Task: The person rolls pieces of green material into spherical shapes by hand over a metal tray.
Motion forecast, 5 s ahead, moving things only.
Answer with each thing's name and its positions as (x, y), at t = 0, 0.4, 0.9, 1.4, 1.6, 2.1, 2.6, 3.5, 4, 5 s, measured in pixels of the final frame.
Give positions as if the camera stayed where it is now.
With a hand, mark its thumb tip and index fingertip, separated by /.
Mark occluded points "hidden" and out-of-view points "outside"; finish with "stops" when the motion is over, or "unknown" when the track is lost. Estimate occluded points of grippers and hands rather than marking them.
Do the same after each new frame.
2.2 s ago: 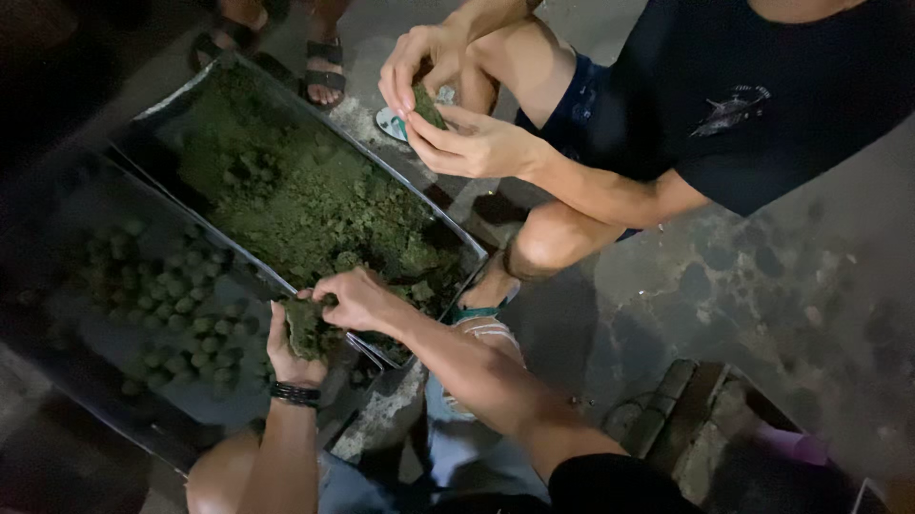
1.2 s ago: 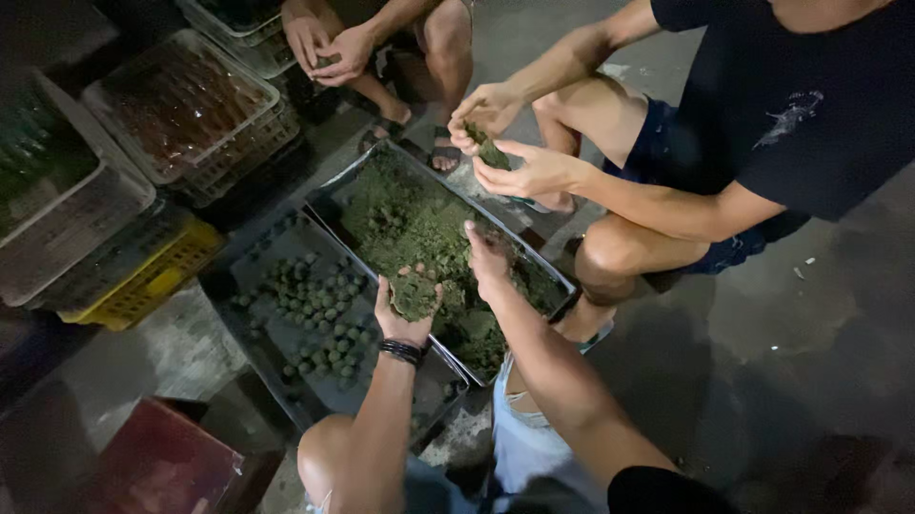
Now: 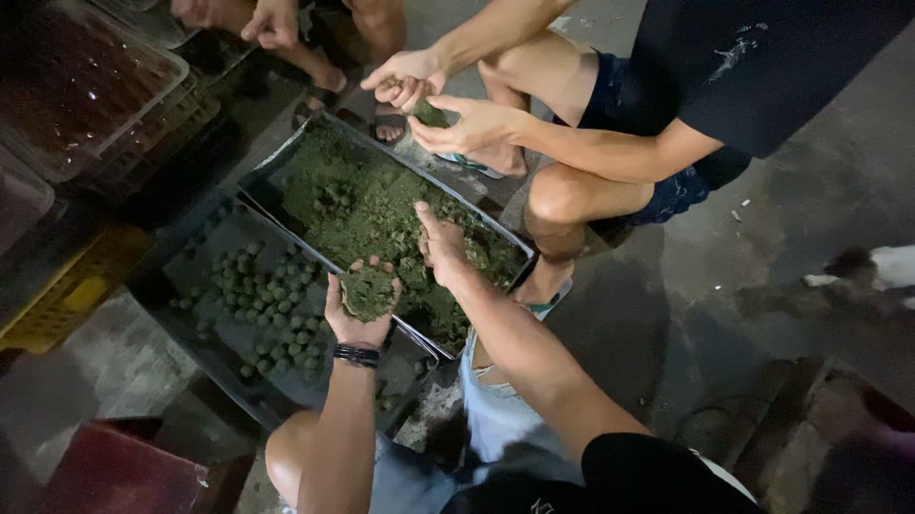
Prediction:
large lump of green paste: (367, 291) (367, 291) (367, 290) (370, 291) (371, 290) (371, 292) (371, 291) (330, 301) (347, 307) (354, 319)
left hand: (330, 273)/(358, 265) (329, 274)/(357, 266) (330, 274)/(357, 264) (331, 273)/(359, 265) (333, 273)/(360, 264) (334, 274)/(361, 265) (333, 276)/(360, 265) (286, 283)/(317, 271) (308, 289)/(336, 282) (316, 302)/(341, 291)
right hand: (419, 205)/(429, 232) (417, 210)/(420, 235) (410, 213)/(418, 235) (411, 211)/(415, 232) (413, 217)/(419, 241) (417, 217)/(424, 238) (416, 218)/(422, 248) (388, 243)/(380, 248) (404, 232)/(399, 236) (387, 239)/(385, 245)

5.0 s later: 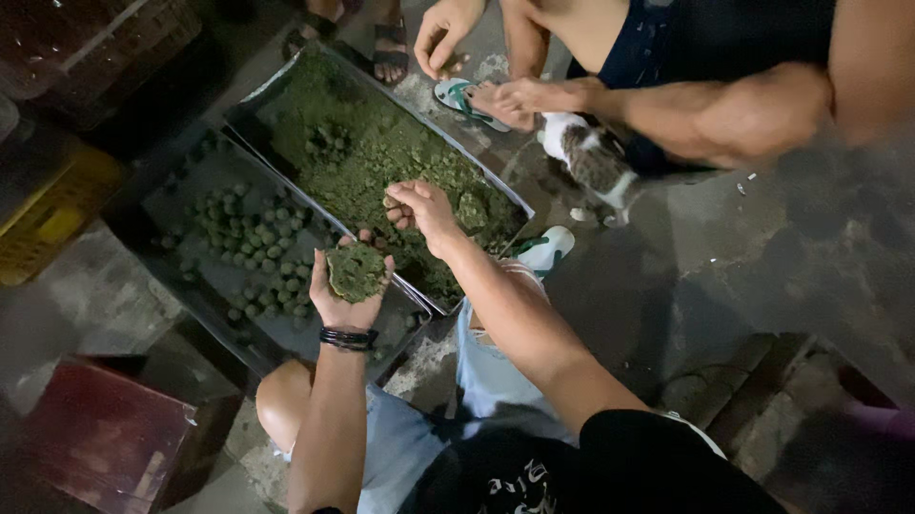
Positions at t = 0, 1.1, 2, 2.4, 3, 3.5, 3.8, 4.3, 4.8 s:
large lump of green paste: (356, 271) (368, 271) (383, 256) (377, 251) (390, 252) (387, 220) (381, 214) (381, 208) (371, 224)
small ball of green paste: hidden hidden hidden (407, 202) (411, 208) (445, 172) hidden hidden hidden
left hand: (317, 250)/(345, 241) (336, 243)/(361, 234) (362, 220)/(387, 224) (349, 221)/(378, 219) (360, 224)/(389, 219) (357, 195)/(383, 192) (346, 189)/(373, 180) (344, 183)/(371, 177) (331, 203)/(356, 199)
right hand: (395, 188)/(392, 194) (363, 262)/(353, 236) (382, 240)/(377, 231) (397, 209)/(394, 204) (393, 209)/(394, 203) (426, 173)/(439, 184) (427, 178)/(445, 178) (433, 188)/(429, 181) (432, 151)/(440, 173)

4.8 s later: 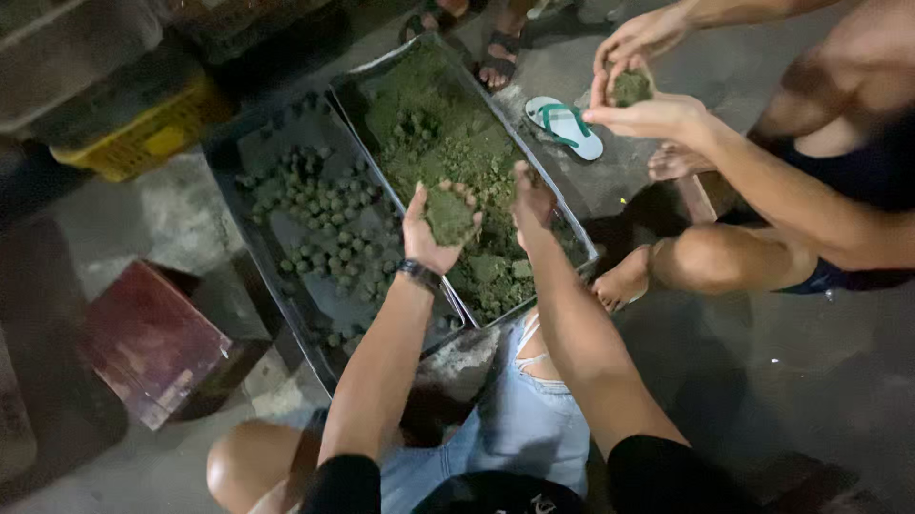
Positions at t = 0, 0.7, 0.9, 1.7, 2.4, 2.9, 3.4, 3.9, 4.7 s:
large lump of green paste: (448, 216) (441, 219) (436, 228) (414, 230) (453, 241) (463, 248) (458, 212) (463, 221) (423, 202)
left hand: (419, 185)/(443, 188) (411, 187)/(437, 189) (407, 197)/(430, 201) (383, 200)/(408, 203) (437, 216)/(468, 228) (453, 210)/(478, 226) (433, 172)/(442, 186) (449, 183)/(454, 194) (399, 166)/(435, 177)
right hand: (521, 169)/(519, 192) (495, 196)/(494, 204) (503, 182)/(505, 192) (491, 195)/(492, 205) (451, 252)/(445, 218) (467, 226)/(468, 219) (487, 176)/(484, 173) (467, 210)/(464, 188) (517, 198)/(514, 199)

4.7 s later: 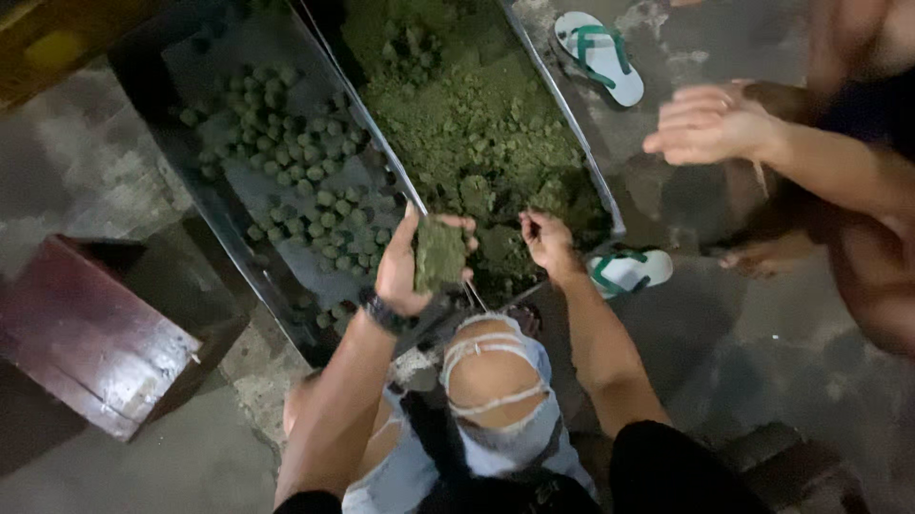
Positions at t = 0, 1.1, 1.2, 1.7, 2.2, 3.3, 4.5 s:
large lump of green paste: (439, 254) (429, 266) (432, 269) (453, 266) (458, 262) (458, 237) (415, 299)
left hand: (409, 205)/(455, 221) (398, 225)/(435, 233) (402, 225)/(441, 236) (427, 233)/(463, 242) (437, 226)/(467, 233) (447, 207)/(459, 196) (398, 267)/(408, 273)
right hand: (534, 204)/(530, 205) (537, 236)/(529, 234) (531, 226)/(518, 226) (450, 308)/(445, 271) (460, 290)/(456, 257) (509, 218)/(512, 202) (507, 227)/(506, 206)

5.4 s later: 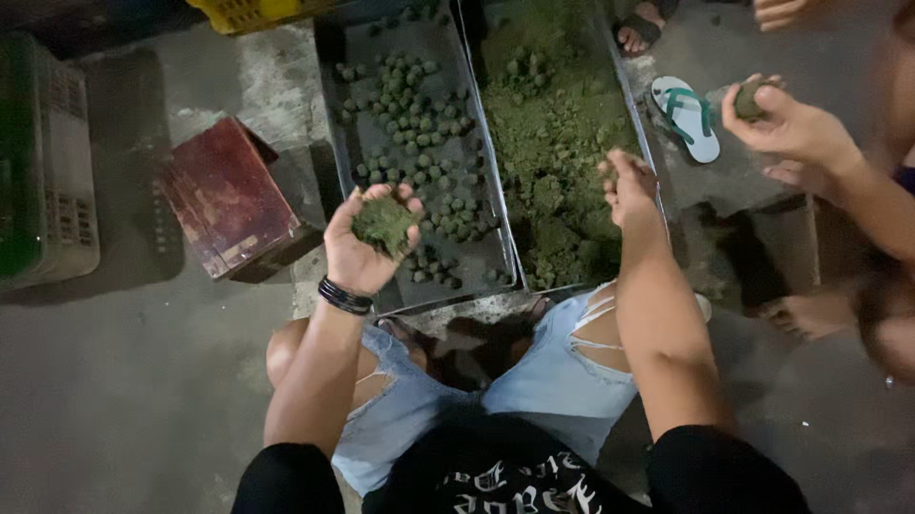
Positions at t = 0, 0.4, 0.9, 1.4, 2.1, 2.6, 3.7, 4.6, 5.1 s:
large lump of green paste: (383, 226) (392, 192) (457, 182) (496, 205) (480, 192) (451, 195) (416, 192) (530, 206) (538, 191)
small ball of green paste: (610, 174) (620, 168) (613, 181) (611, 181) (609, 181) (598, 180) hidden hidden (579, 187)
left hand: (356, 193)/(380, 196) (359, 160)/(385, 161) (431, 142)/(455, 147) (477, 168)/(507, 172) (458, 162)/(486, 162) (428, 163)/(454, 161) (385, 163)/(407, 161) (536, 170)/(542, 174) (541, 165)/(547, 167)
right hand: (615, 153)/(609, 160) (638, 144)/(622, 161) (648, 141)/(622, 171) (639, 151)/(623, 170) (640, 148)/(608, 169) (622, 146)/(603, 158) (537, 173)/(531, 170) (534, 207)/(542, 192) (581, 177)/(583, 174)

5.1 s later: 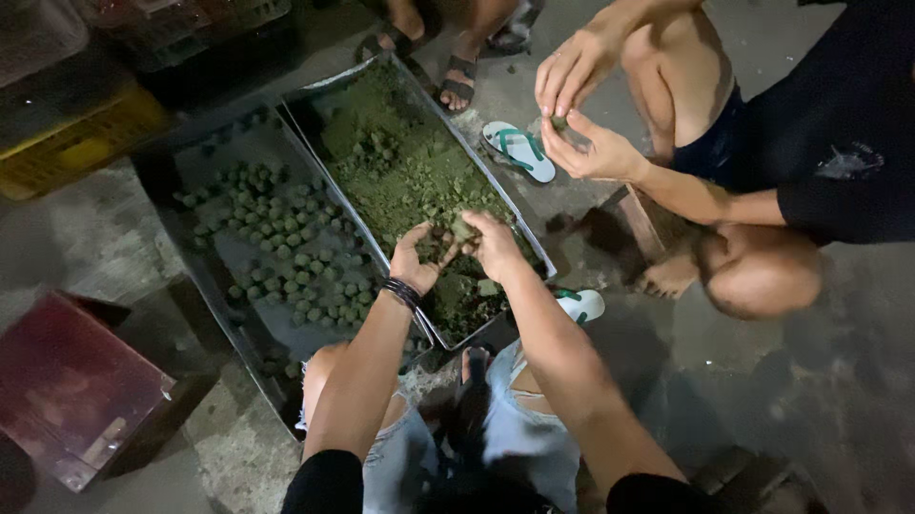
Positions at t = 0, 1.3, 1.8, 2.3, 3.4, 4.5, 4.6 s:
large lump of green paste: (430, 247) (381, 291) (375, 288) (375, 286) (382, 285) (378, 286) (374, 284)
small ball of green paste: (463, 228) hidden (485, 213) (486, 217) (487, 223) (495, 221) (500, 223)
left hand: (422, 224)/(428, 224) (366, 263)/(380, 270) (357, 258)/(374, 267) (357, 259)/(372, 267) (365, 260)/(379, 268) (363, 258)/(377, 266) (357, 256)/(372, 264)
right hand: (461, 220)/(461, 216) (506, 176)/(504, 217) (486, 190)/(486, 207) (489, 194)/(487, 199) (493, 199)/(488, 202) (500, 195)/(493, 200) (506, 193)/(498, 208)

